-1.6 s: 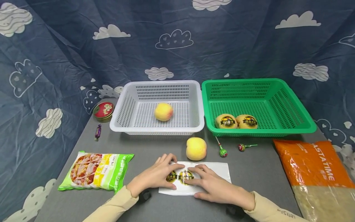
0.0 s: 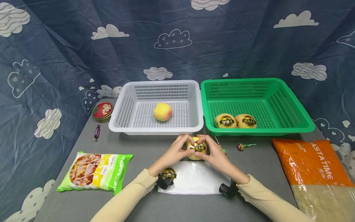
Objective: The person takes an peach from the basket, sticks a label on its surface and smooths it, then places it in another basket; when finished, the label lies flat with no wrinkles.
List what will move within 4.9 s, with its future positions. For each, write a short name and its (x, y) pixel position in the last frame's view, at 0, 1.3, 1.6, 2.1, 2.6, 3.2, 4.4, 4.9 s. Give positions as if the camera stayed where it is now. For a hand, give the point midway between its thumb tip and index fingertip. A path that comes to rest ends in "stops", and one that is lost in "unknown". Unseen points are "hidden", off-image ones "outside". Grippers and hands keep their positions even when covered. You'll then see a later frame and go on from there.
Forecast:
left hand: (198, 147) (201, 146) (201, 144) (200, 142) (201, 142) (201, 141) (202, 145) (206, 150)
right hand: (201, 148) (206, 142) (204, 144) (205, 146) (208, 144) (207, 142) (206, 142) (231, 141)

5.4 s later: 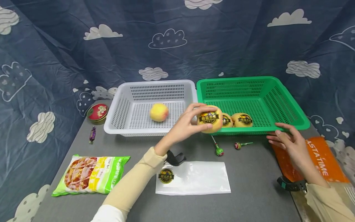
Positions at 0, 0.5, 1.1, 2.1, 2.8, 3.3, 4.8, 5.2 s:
yellow peach: (210, 119) (224, 98) (221, 103) (216, 107) stops
yellow peach: (159, 112) (159, 112) (159, 112) (159, 112) (159, 112) (159, 112) (158, 103) (166, 107)
round black and gold label: (209, 118) (225, 95) (223, 99) (216, 101) stops
left hand: (219, 118) (235, 95) (230, 100) (210, 94) (153, 128) (151, 124) stops
right hand: (279, 128) (280, 127) (279, 128) (279, 127) (225, 97) (176, 87) (161, 99) (171, 102)

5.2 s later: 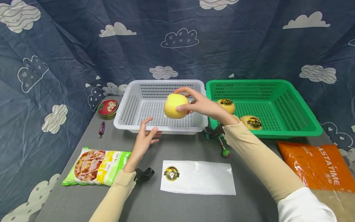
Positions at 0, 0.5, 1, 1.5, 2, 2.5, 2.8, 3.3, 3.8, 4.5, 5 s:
yellow peach: (176, 106) (193, 143) (195, 152) stops
round black and gold label: (171, 173) (171, 173) (171, 173) (171, 173) (171, 173) (172, 174) (183, 155) (197, 150) stops
left hand: (160, 122) (160, 123) (160, 123) (169, 133) (179, 175) (177, 175) (190, 157) (203, 151) (199, 148) stops
right hand: (181, 101) (198, 138) (199, 150) (206, 150) (214, 176) (215, 179) (215, 178) (215, 172) (206, 150) (204, 149) (205, 147)

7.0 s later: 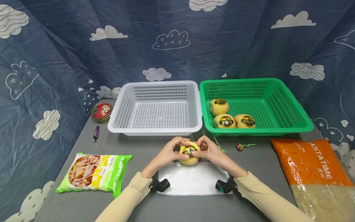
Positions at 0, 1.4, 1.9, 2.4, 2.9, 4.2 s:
yellow peach: (190, 154) (190, 153) (189, 154) (190, 154) (190, 154) (238, 105)
round black and gold label: (189, 152) (191, 151) (190, 152) (191, 153) (190, 152) (239, 101)
left hand: (194, 151) (194, 148) (194, 146) (194, 151) (197, 152) (249, 101)
right hand: (200, 148) (199, 150) (201, 147) (202, 148) (203, 146) (283, 129)

